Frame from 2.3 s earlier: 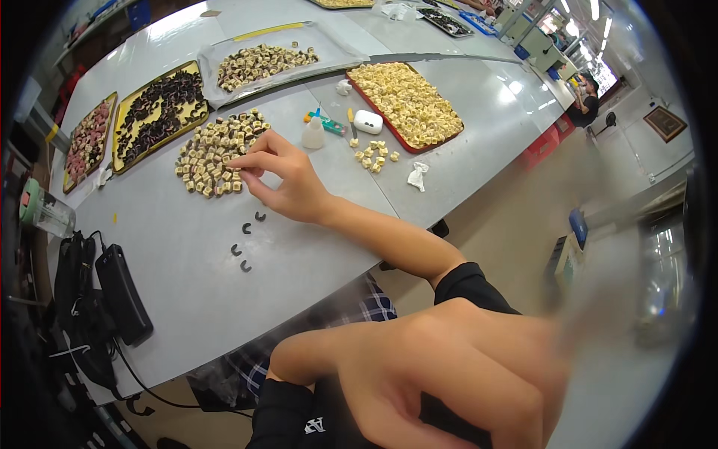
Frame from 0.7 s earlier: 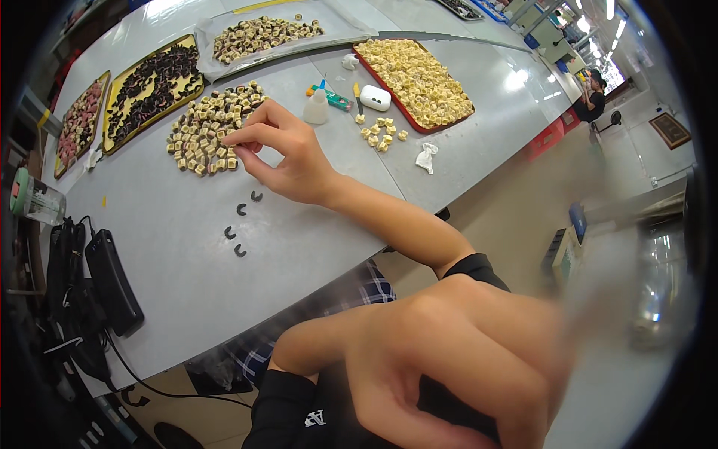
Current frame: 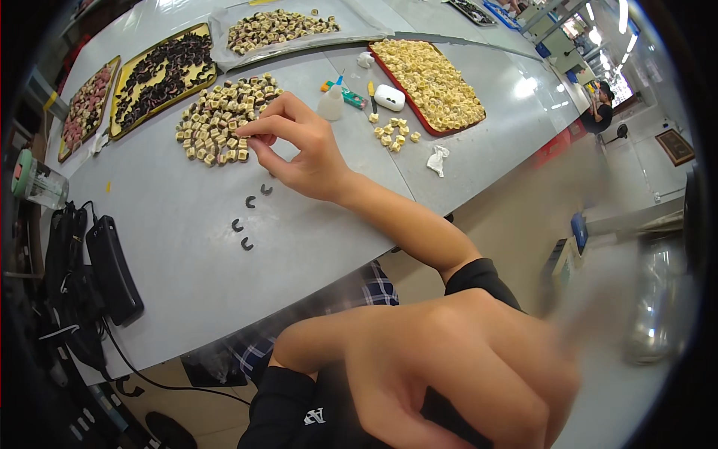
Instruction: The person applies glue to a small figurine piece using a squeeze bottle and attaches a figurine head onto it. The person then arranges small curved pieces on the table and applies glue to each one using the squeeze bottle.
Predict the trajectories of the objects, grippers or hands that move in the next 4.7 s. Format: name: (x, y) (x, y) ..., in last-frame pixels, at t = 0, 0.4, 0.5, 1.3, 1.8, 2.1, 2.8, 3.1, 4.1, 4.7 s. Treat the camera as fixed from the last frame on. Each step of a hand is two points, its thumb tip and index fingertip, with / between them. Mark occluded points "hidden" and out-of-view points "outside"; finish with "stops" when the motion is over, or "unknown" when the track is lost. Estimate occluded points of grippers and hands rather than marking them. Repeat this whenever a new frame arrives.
left hand: outside outside outside outside outside outside outside outside (355, 248)/(350, 246) (321, 249)/(318, 231)

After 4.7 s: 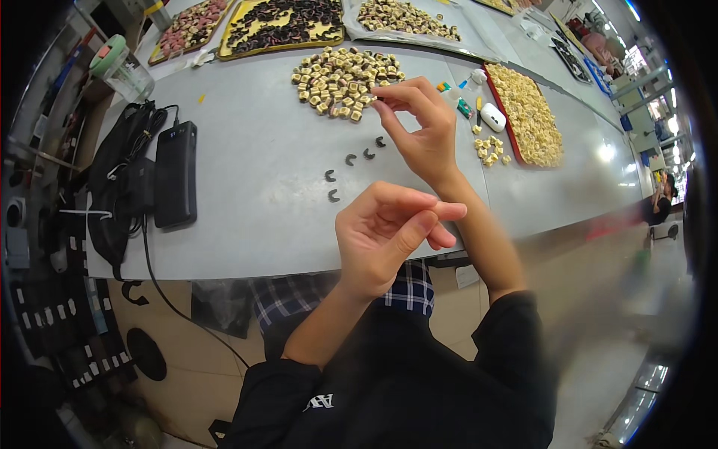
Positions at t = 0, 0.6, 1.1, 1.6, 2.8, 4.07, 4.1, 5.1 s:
small black curved piece with pink edge: hidden (374, 103) (374, 101) (396, 198) stops
left hand: (426, 214)/(430, 197) (445, 297)/(402, 287) (436, 336)/(404, 345) (386, 291)/(352, 271) (395, 298)/(371, 295) (381, 279)/(368, 267) (380, 277)/(370, 265) (382, 315)/(387, 299)
right hand: (380, 108)/(377, 91) (379, 107)/(375, 94) (378, 108)/(374, 94) (401, 204)/(399, 195) (372, 307)/(401, 299) (431, 261)/(397, 267) (431, 258)/(396, 266) (421, 298)/(396, 302)

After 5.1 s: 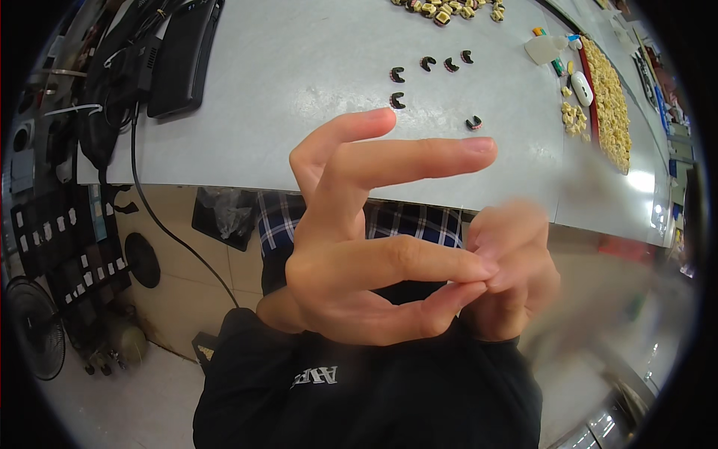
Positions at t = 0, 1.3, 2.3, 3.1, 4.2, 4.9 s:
translucent glue squeeze bottle with blue needle tip: (545, 48) (545, 48) (545, 48) (545, 48) (526, 34) (492, 70)
small black curved piece with pink edge: (396, 100) (396, 100) (396, 100) (396, 100) (423, 115) (428, 113)
left hand: (440, 285)/(459, 268) (461, 275)/(454, 228) (334, 365)/(520, 243) outside/(419, 403) (416, 128)/(422, 107) (413, 132)/(420, 93)
right hand: (513, 285)/(475, 279) (495, 271)/(467, 238) (556, 253)/(506, 201) (585, 162)/(574, 141) (542, 27)/(515, 11) (502, 39)/(476, 51)

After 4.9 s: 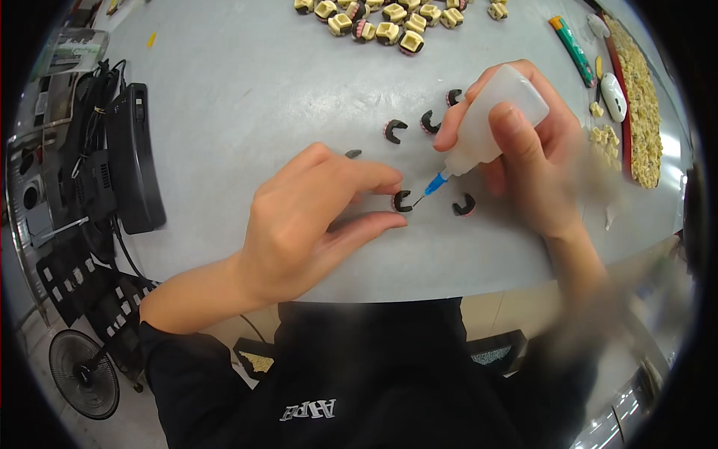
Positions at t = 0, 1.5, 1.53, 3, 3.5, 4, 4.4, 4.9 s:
translucent glue squeeze bottle with blue needle tip: (494, 120) (484, 127) (484, 127) (504, 90) (505, 87) (535, 81) stops
right hand: (508, 96)/(468, 92) (491, 119)/(467, 97) (491, 118)/(467, 96) (528, 74)/(490, 55) (530, 70)/(492, 48) (559, 60)/(521, 55) (555, 58)/(520, 56) (550, 61)/(520, 64)

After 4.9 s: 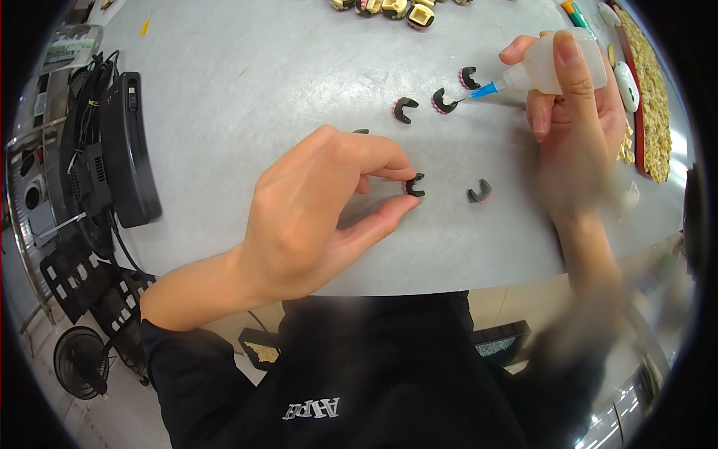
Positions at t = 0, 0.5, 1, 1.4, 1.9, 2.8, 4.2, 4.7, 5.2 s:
translucent glue squeeze bottle with blue needle tip: (554, 64) (577, 62) (571, 60) (573, 71) (552, 103) (569, 45) (549, 78) (541, 79) (548, 78)
right hand: (568, 42)/(535, 44) (594, 46)/(559, 51) (586, 43)/(550, 55) (600, 55)/(560, 47) (565, 67)/(520, 62) (594, 25)/(568, 25) (553, 42)/(528, 48) (549, 46)/(520, 54) (556, 43)/(528, 48)

